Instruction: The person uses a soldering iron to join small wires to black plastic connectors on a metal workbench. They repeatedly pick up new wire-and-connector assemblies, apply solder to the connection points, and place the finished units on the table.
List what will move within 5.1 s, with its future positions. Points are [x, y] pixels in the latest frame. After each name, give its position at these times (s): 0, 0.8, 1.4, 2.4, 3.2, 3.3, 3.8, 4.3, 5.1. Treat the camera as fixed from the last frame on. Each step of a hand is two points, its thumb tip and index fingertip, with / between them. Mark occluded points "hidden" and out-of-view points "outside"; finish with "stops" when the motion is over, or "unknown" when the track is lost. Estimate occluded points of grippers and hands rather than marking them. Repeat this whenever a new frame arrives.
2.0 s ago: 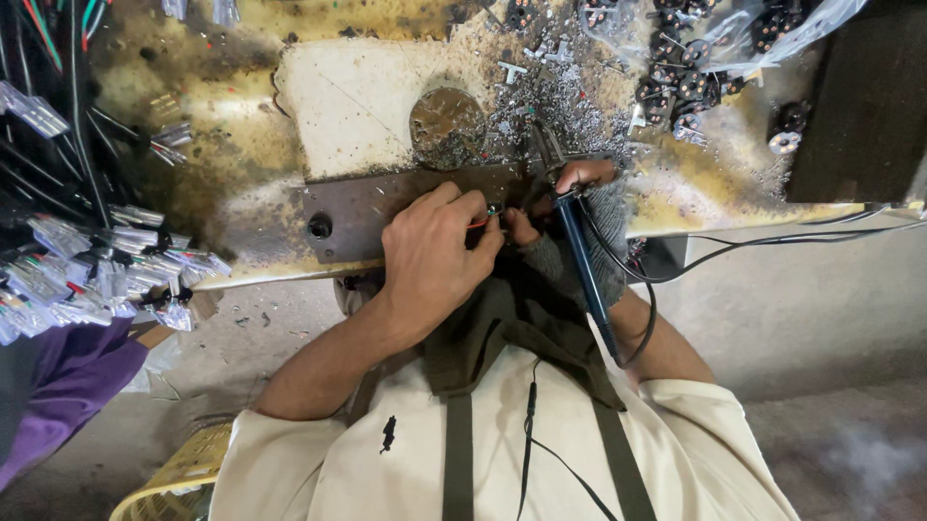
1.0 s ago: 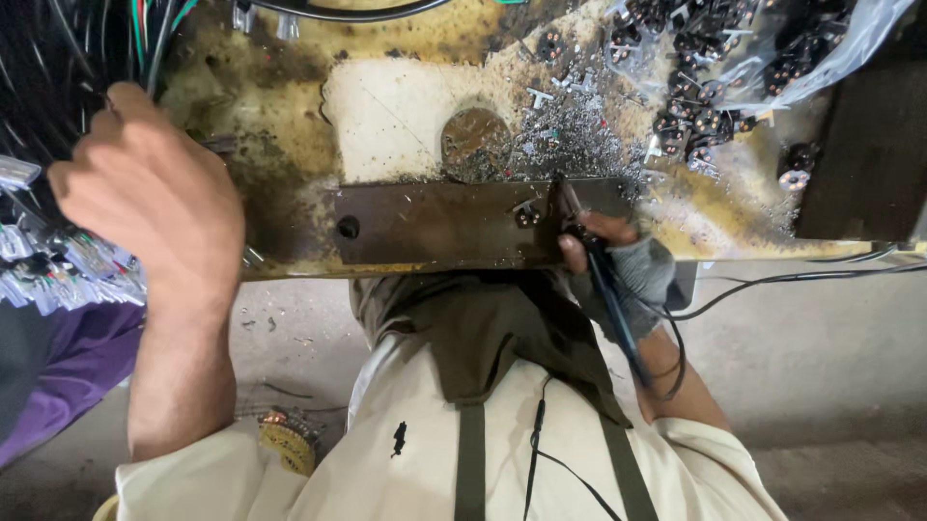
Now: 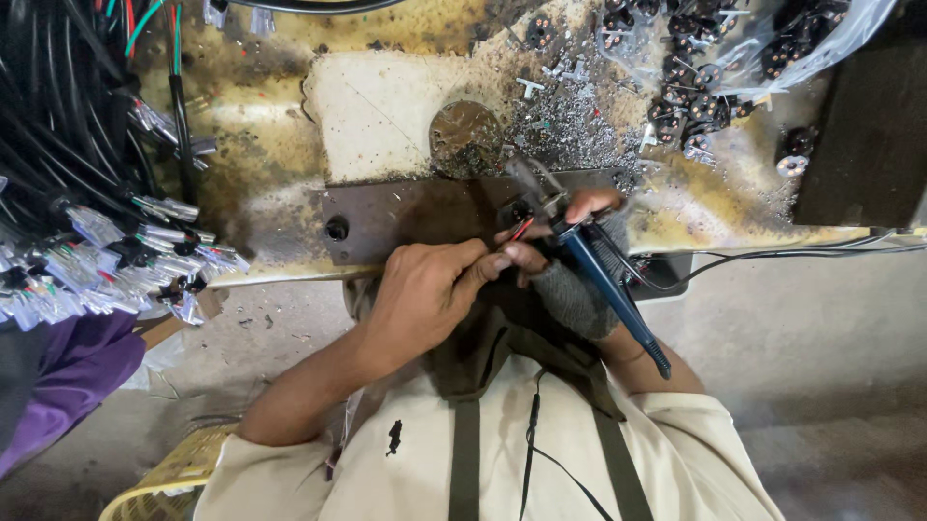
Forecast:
blue soldering iron: [587, 260] [599, 242] [588, 280] [560, 266] [573, 307] [594, 293] [553, 301] [588, 305] [563, 284]
black cable with colored wires: [500, 246] [506, 252] [466, 238] [464, 222] [473, 236] stops
left hand: [502, 267]/[483, 272] [510, 268]/[489, 275] [495, 226]/[495, 243] [491, 212]/[474, 215] [499, 226]/[484, 223] stops
right hand: [513, 244]/[556, 218] [524, 245]/[579, 196] [518, 256]/[577, 233] [505, 241]/[542, 209] [542, 266]/[560, 262] [550, 260]/[568, 255] [527, 276]/[542, 271] [545, 272]/[555, 266] [536, 265]/[545, 248]

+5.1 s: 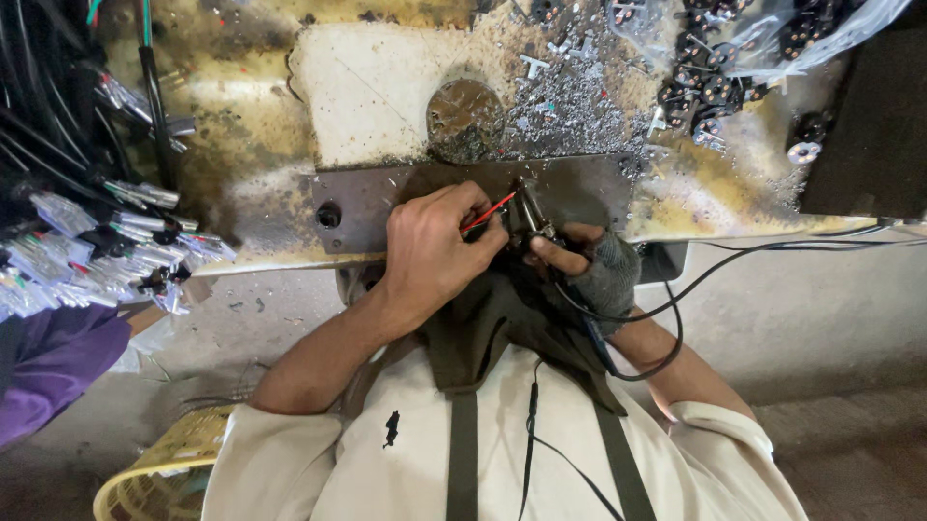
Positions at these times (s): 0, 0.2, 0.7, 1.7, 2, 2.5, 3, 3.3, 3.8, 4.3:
blue soldering iron: [562, 275] [551, 279] [574, 250] [597, 245] [598, 248] [603, 245] [565, 260] [562, 261] [573, 267] [594, 274]
black cable with colored wires: [469, 227] [470, 226] [471, 229] [501, 222] [503, 218] [465, 157] [472, 228] [500, 233] [495, 232] [481, 234]
left hand: [495, 217]/[476, 214] [495, 220]/[478, 217] [497, 225]/[480, 215] [496, 233]/[500, 215] [503, 219]/[499, 211] [480, 142]/[463, 154] [494, 210]/[483, 219] [511, 234]/[507, 222] [501, 234]/[500, 221] [504, 222]/[491, 221]
right hand: [535, 255]/[545, 238] [519, 268]/[532, 252] [515, 211]/[522, 200] [524, 213]/[564, 188] [517, 212]/[528, 207] [528, 212]/[588, 184] [529, 218]/[536, 212] [513, 234]/[532, 220] [517, 215]/[508, 206] [554, 244]/[580, 224]

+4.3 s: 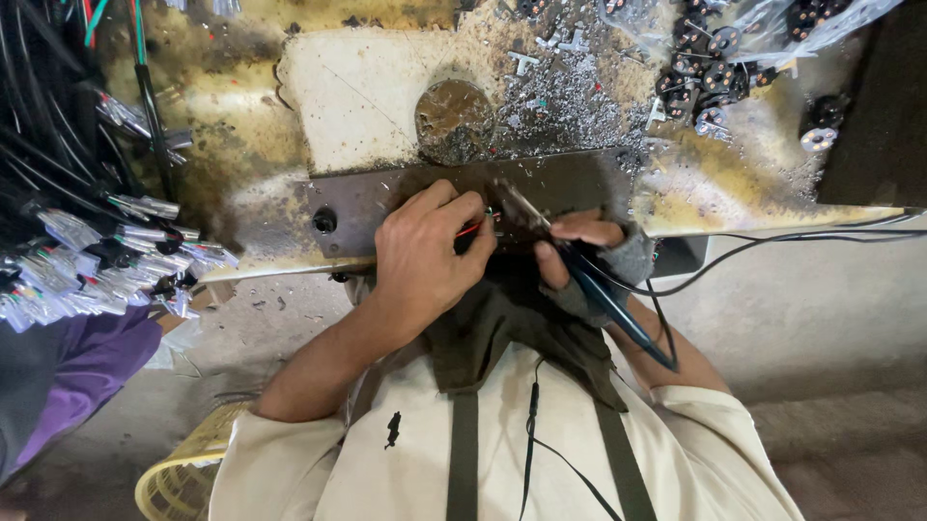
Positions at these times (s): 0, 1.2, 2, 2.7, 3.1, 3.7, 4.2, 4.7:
blue soldering iron: [582, 272] [591, 292] [574, 305] [602, 282] [688, 224] [581, 252] [874, 296] hidden
left hand: [488, 222]/[474, 222] [481, 218]/[465, 227] [480, 225]/[458, 225] stops
right hand: [542, 242]/[567, 221] [552, 251]/[572, 243] [533, 274]/[551, 267] [566, 246]/[592, 238] [676, 160]/[698, 150] [569, 193]/[556, 172] [876, 198]/[925, 173] [704, 208]/[725, 191]

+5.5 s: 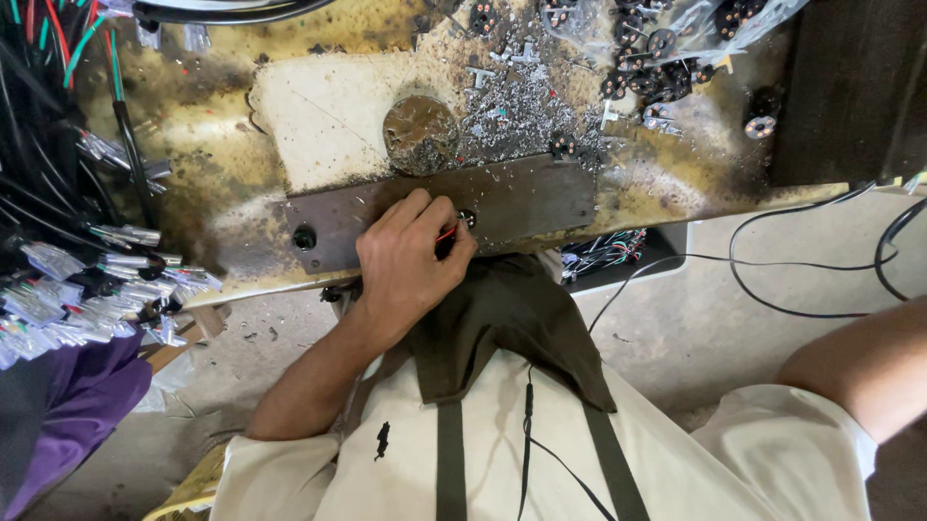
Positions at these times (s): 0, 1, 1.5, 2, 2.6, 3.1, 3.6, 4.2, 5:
blue soldering iron: hidden hidden hidden [592, 220] [569, 182] [544, 237] [554, 237] [550, 239] [577, 241]
black cable with colored wires: [443, 240] [446, 242] [447, 241] [447, 243] [450, 250] [459, 245] [457, 237] [87, 33] outside
left hand: [463, 223]/[442, 229] [463, 223]/[445, 230] [464, 223]/[444, 231] [463, 226]/[443, 234] [466, 228]/[447, 236] [472, 229]/[456, 231] [470, 231]/[455, 228] [167, 102]/[146, 111] [421, 255]/[445, 223]
right hand: [612, 182]/[624, 167] [661, 183]/[671, 173] [759, 170]/[770, 164] [580, 181]/[600, 178] [536, 174]/[555, 126] [486, 220]/[532, 185] [495, 209]/[538, 184] [482, 212]/[531, 187] [515, 208]/[572, 188]

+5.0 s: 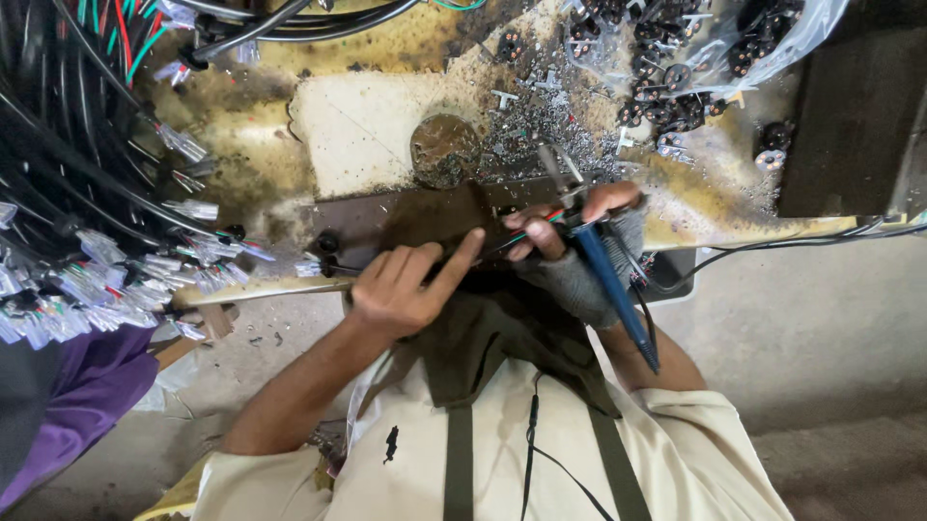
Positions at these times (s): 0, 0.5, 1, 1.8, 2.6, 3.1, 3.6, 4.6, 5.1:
blue soldering iron: [598, 258] [597, 261] [574, 247] [548, 306] [545, 259] [543, 251] [578, 283] [575, 285] [571, 288]
black cable with colored wires: [485, 253] [478, 264] [460, 237] [431, 240] [432, 181] [430, 235] [452, 223] stops
left hand: [448, 263]/[474, 234] [470, 279]/[471, 311] [466, 233]/[464, 225] [456, 226]/[464, 222] [448, 168]/[432, 173] [458, 221]/[449, 213] [475, 211]/[464, 207] stops
right hand: [540, 223]/[595, 207] [521, 246]/[544, 230] [508, 225]/[543, 201] [535, 285]/[473, 255] [505, 234]/[521, 216] [495, 225]/[526, 201] [534, 250]/[561, 236] [534, 244]/[552, 233] [534, 262]/[549, 259]

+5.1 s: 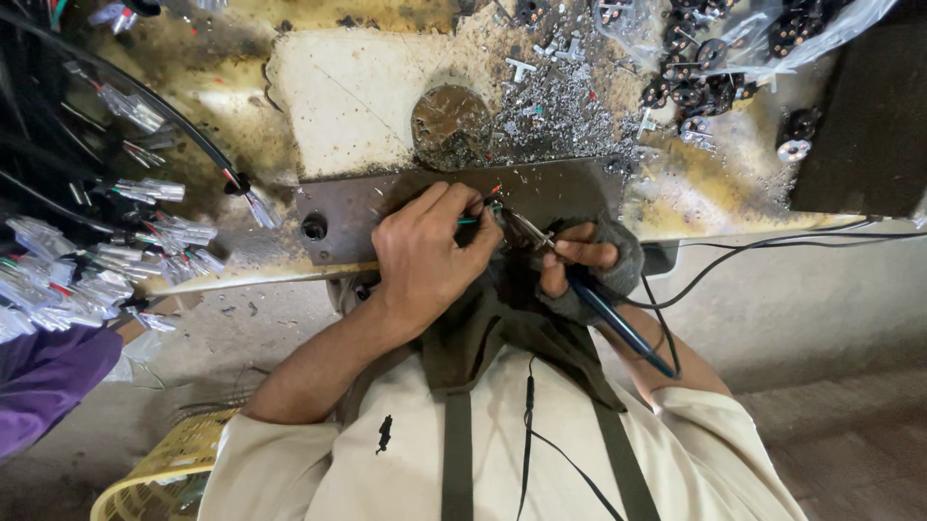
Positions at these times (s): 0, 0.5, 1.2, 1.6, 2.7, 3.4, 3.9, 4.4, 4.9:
blue soldering iron: [585, 289] [577, 295] [552, 239] [565, 253] [569, 266] [546, 262] [579, 282] [578, 292] [584, 291]
black cable with colored wires: [466, 221] [465, 220] [465, 222] [454, 221] [449, 228] [445, 242] [461, 234] stops
round black connector: [492, 207] [492, 207] hidden hidden [486, 238] [479, 218] stops
left hand: [487, 212]/[474, 208] [484, 210]/[473, 205] [481, 222]/[467, 200] [477, 220]/[467, 195] [472, 205]/[459, 213] [477, 240]/[467, 234] [480, 225]/[460, 226] stops
right hand: [545, 260]/[563, 258] [541, 252]/[559, 243] [492, 217]/[528, 188] [530, 222]/[524, 221] [494, 240]/[518, 225] [497, 243]/[517, 209] [528, 240]/[562, 224] [537, 256]/[547, 259] [538, 257]/[555, 250]

